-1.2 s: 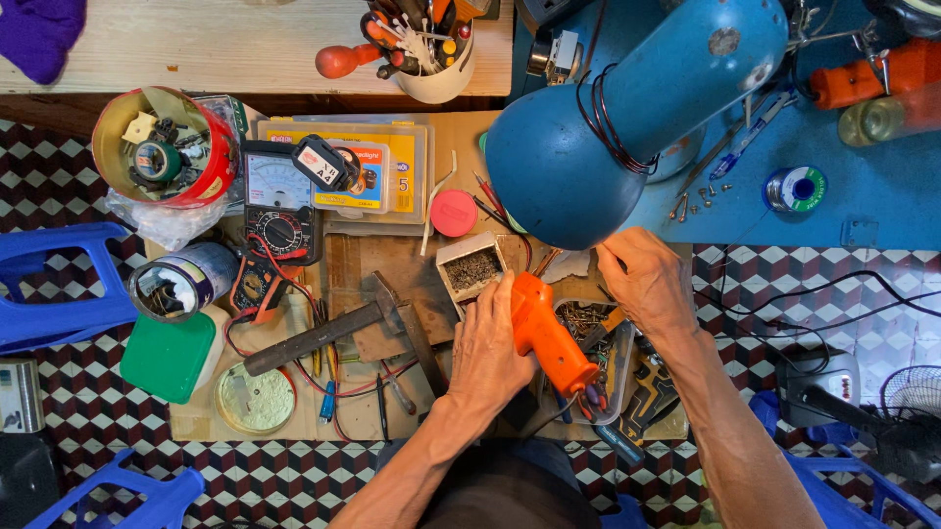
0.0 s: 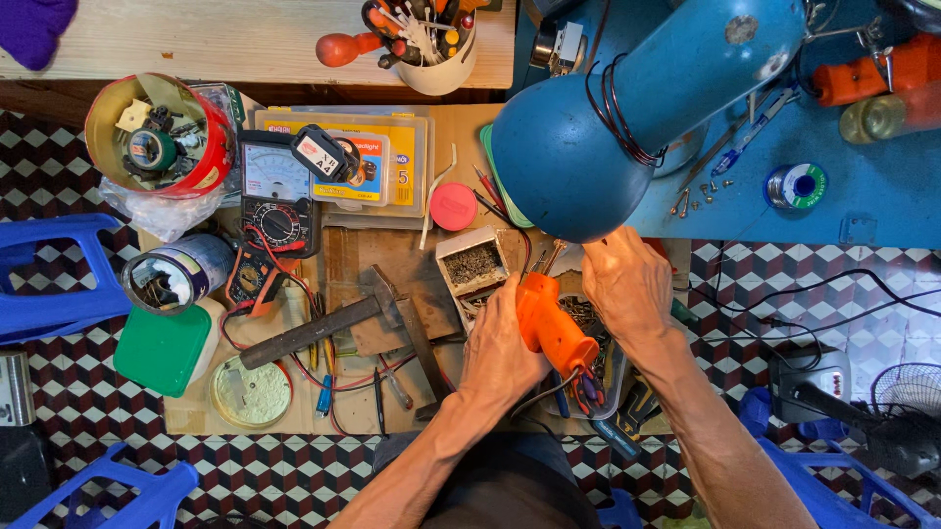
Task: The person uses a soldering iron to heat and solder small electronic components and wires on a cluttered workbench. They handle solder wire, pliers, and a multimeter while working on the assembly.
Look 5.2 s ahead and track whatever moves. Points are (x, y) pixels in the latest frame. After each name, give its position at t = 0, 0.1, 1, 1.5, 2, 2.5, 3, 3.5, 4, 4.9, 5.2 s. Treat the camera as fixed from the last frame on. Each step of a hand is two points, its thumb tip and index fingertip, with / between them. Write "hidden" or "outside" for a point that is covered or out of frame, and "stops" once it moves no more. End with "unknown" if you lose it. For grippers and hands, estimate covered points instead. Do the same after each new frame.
orange soldering gun: (548, 322) (547, 319) (526, 302) (523, 303) (518, 302) (518, 303) (522, 306) (523, 305) (516, 303) stops
left hand: (564, 339)/(510, 268) (572, 342)/(511, 269) (550, 339)/(555, 307) (545, 335)/(547, 308) (536, 328)/(546, 309) (540, 333)/(545, 306) (547, 338)/(531, 288) (549, 338)/(534, 297) (537, 322)/(544, 315) (516, 314)/(539, 308) (513, 309)/(550, 302)
right hand: (589, 251)/(584, 236) (590, 253)/(583, 238) (598, 240)/(589, 228) (598, 242)/(592, 231) (595, 229)/(596, 218) (604, 233)/(605, 224) (602, 236)/(604, 229) (600, 237)/(602, 231) (597, 239)/(598, 230) (597, 232)/(598, 217) (597, 231)/(596, 217)

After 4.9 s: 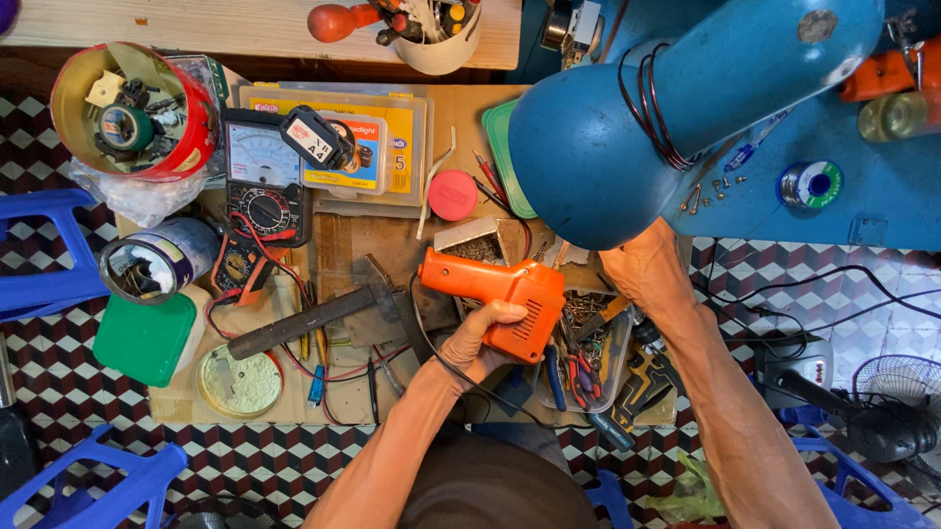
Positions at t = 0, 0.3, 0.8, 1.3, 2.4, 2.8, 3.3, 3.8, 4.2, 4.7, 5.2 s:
orange soldering gun: (512, 297) (511, 298) (524, 298) (541, 307) (549, 309) (551, 306) (553, 304) (511, 293) stops
left hand: (516, 309)/(538, 301) (514, 304)/(550, 297) (550, 330)/(539, 293) (561, 330)/(514, 266) (576, 335)/(514, 266) (572, 339)/(515, 268) (574, 333)/(516, 267) (504, 290)/(548, 288) (476, 276)/(538, 274) stops
right hand: (602, 226)/(603, 210) (602, 225)/(601, 211) (604, 225)/(611, 223) (600, 224)/(609, 223) (599, 217)/(609, 224) (598, 223)/(601, 225) (591, 235)/(589, 225) (616, 227)/(618, 221) (601, 212)/(602, 210) (603, 210)/(598, 206) (599, 210)/(596, 203)

